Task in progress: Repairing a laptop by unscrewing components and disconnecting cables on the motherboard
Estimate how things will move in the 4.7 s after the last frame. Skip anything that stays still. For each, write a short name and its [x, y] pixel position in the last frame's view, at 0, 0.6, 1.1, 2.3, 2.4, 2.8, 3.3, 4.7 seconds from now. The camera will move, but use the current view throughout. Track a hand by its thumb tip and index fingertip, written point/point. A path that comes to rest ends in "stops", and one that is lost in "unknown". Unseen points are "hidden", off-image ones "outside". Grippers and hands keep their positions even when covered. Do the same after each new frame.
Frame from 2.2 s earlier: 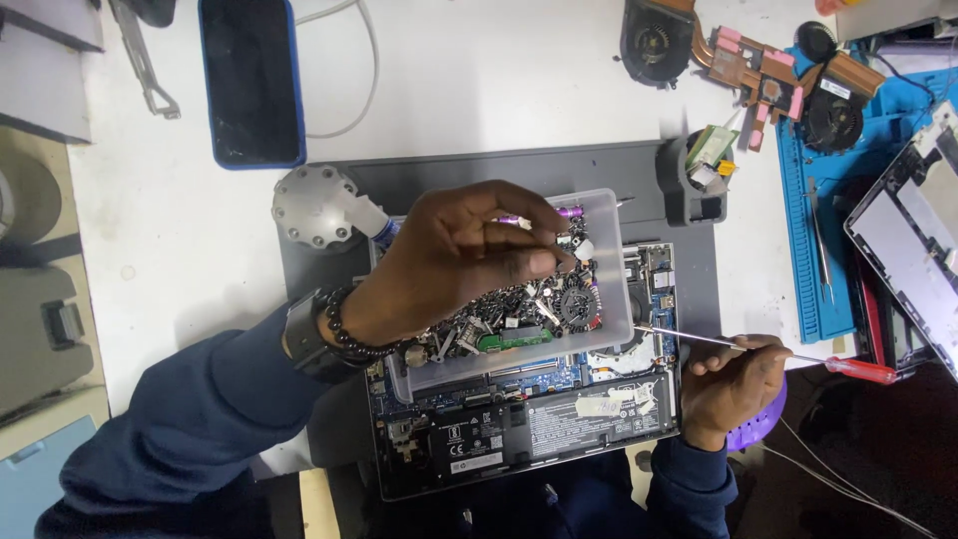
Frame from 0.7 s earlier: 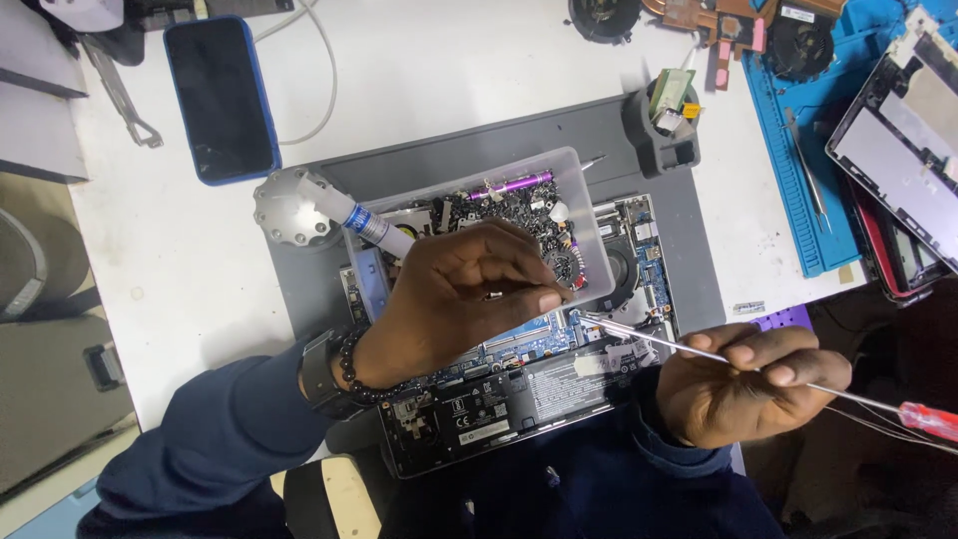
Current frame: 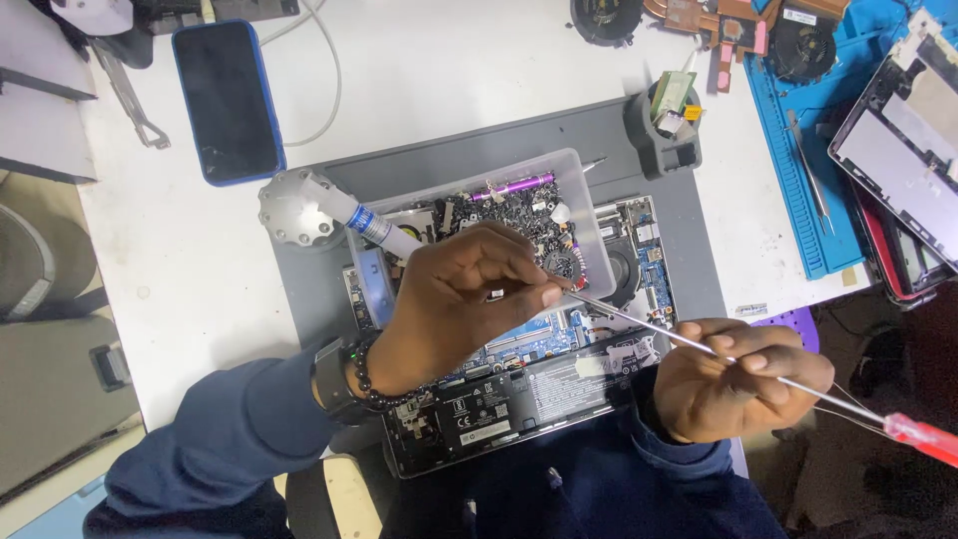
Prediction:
long red-handled screwdriver: [786, 382] [796, 347] [802, 382] [763, 389] [766, 381] [757, 342] [815, 338] [808, 312]
left hand: [550, 300]/[535, 281] [572, 346]/[575, 314] [578, 377]/[581, 310] [531, 344]/[577, 359] [532, 346]/[567, 380] [467, 400]/[499, 405] [480, 388]/[491, 388] [438, 396]/[438, 396]
right hand: [764, 384]/[757, 366] [784, 351]/[788, 340] [832, 406]/[820, 375] [791, 405]/[799, 382] [799, 391]/[792, 371] [751, 361]/[724, 341] [846, 340]/[825, 326] [764, 334]/[747, 332]

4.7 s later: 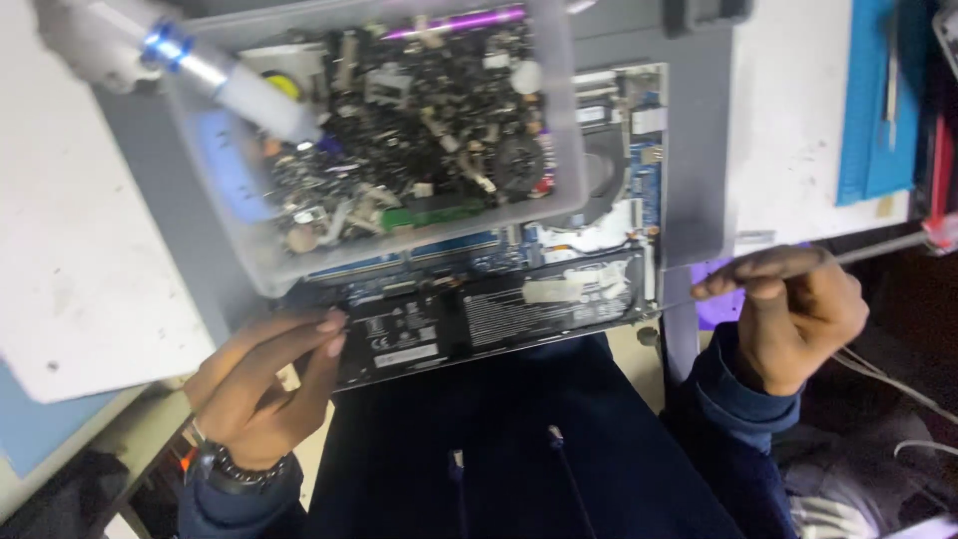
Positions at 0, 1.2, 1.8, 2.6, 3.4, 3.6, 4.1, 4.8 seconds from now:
long red-handled screwdriver: [831, 262] [576, 353] [701, 293] [758, 292] [763, 312] [755, 325] [709, 371] [635, 325]
left hand: [333, 324]/[331, 326] [244, 368]/[225, 365] [357, 366]/[357, 351] [416, 309]/[435, 292] [429, 321]/[438, 296] [419, 307]/[435, 292] [420, 310]/[431, 290] [418, 317]/[429, 295]
right hand: [763, 283]/[743, 274] [496, 345]/[510, 329] [681, 294]/[694, 281] [704, 298]/[706, 283] [689, 312]/[690, 291] [678, 326]/[683, 296] [639, 406]/[662, 339] [553, 338]/[572, 308]

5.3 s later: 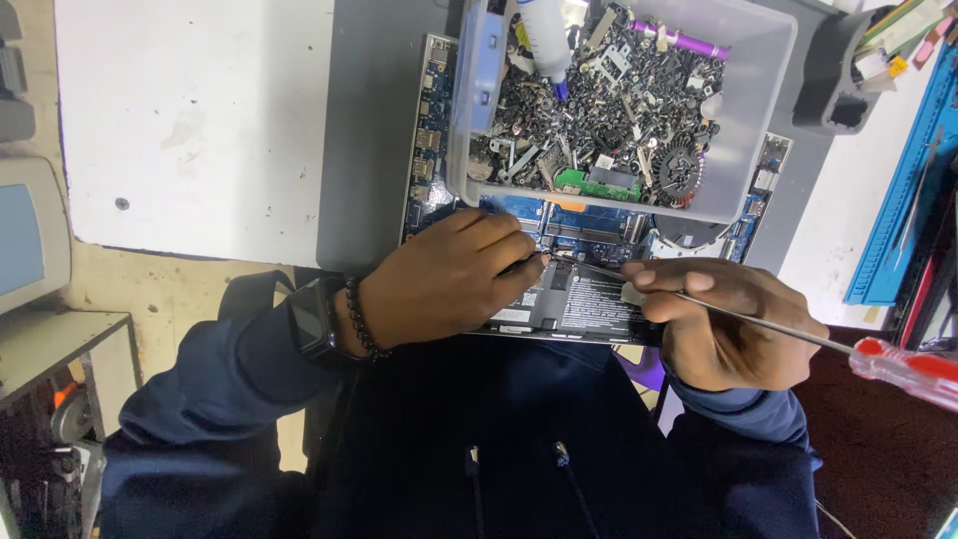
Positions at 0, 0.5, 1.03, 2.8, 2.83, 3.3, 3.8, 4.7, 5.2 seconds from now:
long red-handled screwdriver: [793, 332] [793, 339] [771, 364] [824, 449] [813, 438] [783, 376] [816, 481] [794, 414] [816, 419]
left hand: [521, 278]/[535, 262] [524, 276]/[536, 261] [578, 327]/[643, 316] [831, 513]/[780, 442] [836, 510]/[778, 436] [766, 436]/[799, 332] [802, 497]/[712, 411] [733, 378]/[765, 280] [759, 409]/[786, 313]
right hand: [667, 295]/[687, 287] [659, 301]/[666, 304] [586, 321]/[643, 304] unknown

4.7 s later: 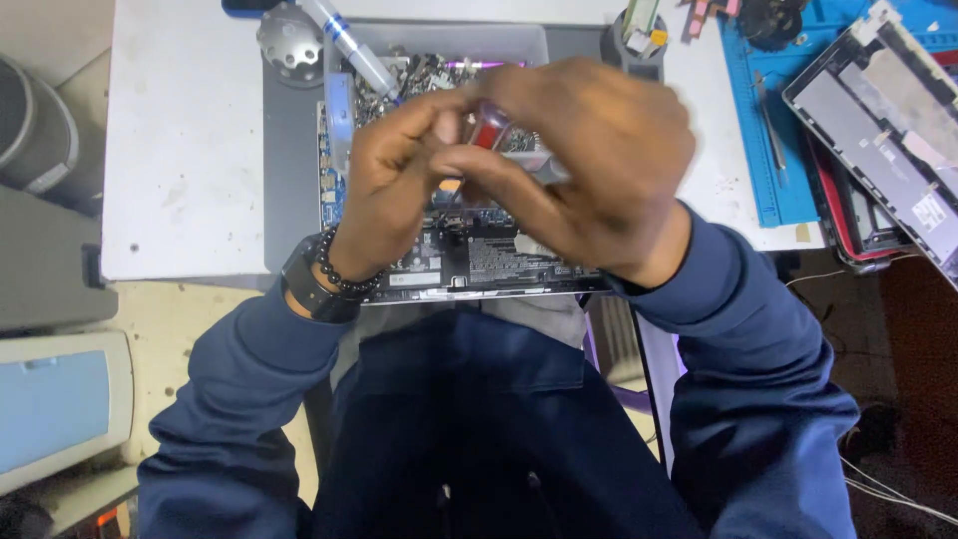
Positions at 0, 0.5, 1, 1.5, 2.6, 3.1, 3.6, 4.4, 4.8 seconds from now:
long red-handled screwdriver: [481, 138] [485, 129] [740, 143] [827, 181] [627, 284] [639, 293] [628, 280] [656, 281] [658, 278]
left hand: [450, 141]/[484, 101] [458, 143]/[502, 114] [424, 234]/[442, 229] [435, 226]/[454, 210] [526, 128]/[549, 112] [660, 127]/[727, 89] [466, 293]/[484, 218] [435, 246]/[454, 232] [431, 227]/[442, 207]
right hand: [434, 159]/[472, 104] [463, 138]/[464, 67] [839, 126]/[813, 108] [953, 175]/[931, 156] [680, 198]/[664, 179] [694, 209]/[670, 189] [661, 207]/[655, 178] [645, 206]/[633, 181] [638, 208]/[623, 185]

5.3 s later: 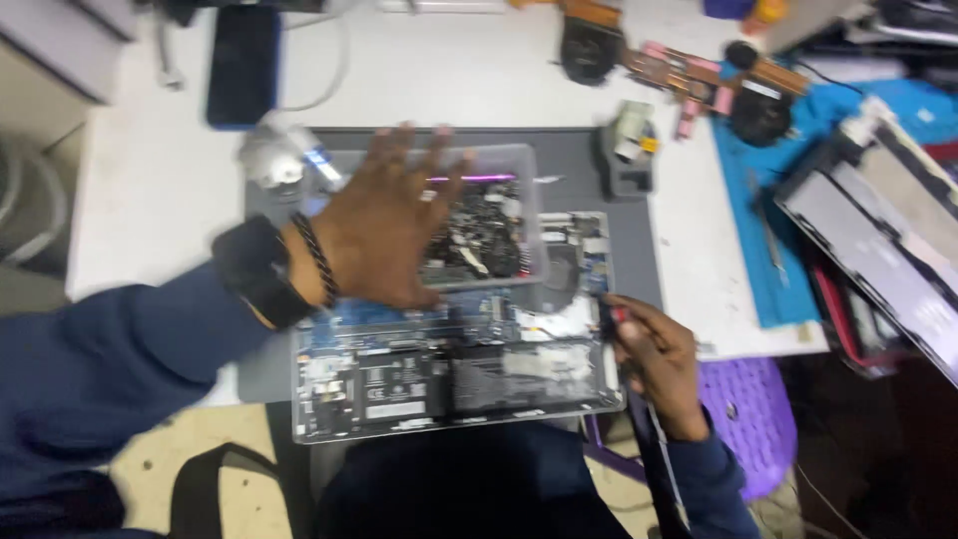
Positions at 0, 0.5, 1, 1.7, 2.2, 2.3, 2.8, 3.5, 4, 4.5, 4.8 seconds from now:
long red-handled screwdriver: [647, 401] [648, 397] [650, 394] [645, 363] [614, 267] [614, 270] [609, 269] [594, 232] stops
clear plastic tub of screws and parts: [434, 220] [431, 205] [460, 50] [436, 81] stops
green RAM module with white label: [630, 123] [630, 123] [630, 123] [630, 123] [630, 123] [630, 123] [630, 123] [631, 121] [669, 126] [512, 238] [458, 253]
left hand: [451, 311]/[475, 159] [440, 283]/[478, 130] [455, 124]/outside [486, 258]/[516, 212] [482, 253]/[489, 218] [482, 253]/[488, 216] [477, 253]/[486, 219] [475, 255]/[485, 221] [474, 256]/[484, 221] [461, 256]/[472, 211] [421, 266]/[428, 236]
right hand: [624, 325]/[609, 299] [617, 337]/[606, 307] [612, 335]/[603, 304] [619, 313]/[619, 292] [596, 230]/[611, 219] [595, 228]/[612, 215] [605, 256]/[604, 204] [627, 125]/[642, 108] [683, 124]/[697, 117] [501, 262]/[514, 197] [466, 271]/[476, 227]

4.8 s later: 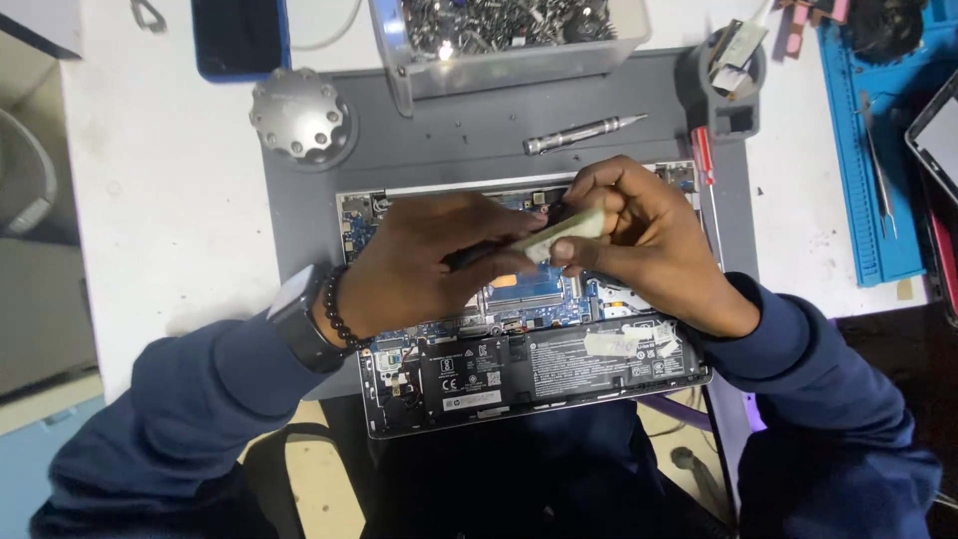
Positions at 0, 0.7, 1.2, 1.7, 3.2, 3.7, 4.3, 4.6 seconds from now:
long red-handled screwdriver: [713, 210] [713, 210] [713, 210] [753, 254] [787, 172] stops
green RAM module with white label: [560, 235] [532, 220] [529, 206] [527, 215] [548, 221] [523, 265] [515, 271] [542, 287]
left hand: [527, 260]/[535, 222] [487, 212]/[501, 193] [483, 201]/[497, 185] [489, 206]/[500, 190] [519, 271]/[524, 239] [504, 263]/[500, 233] [510, 280]/[500, 266] [526, 296]/[525, 249]
right hand: [562, 253]/[570, 197] [542, 223]/[527, 214] [588, 189]/[567, 160] [735, 211]/[748, 182] [552, 232]/[551, 196] [544, 269]/[531, 255] [527, 249]/[521, 265] [557, 301]/[551, 267]

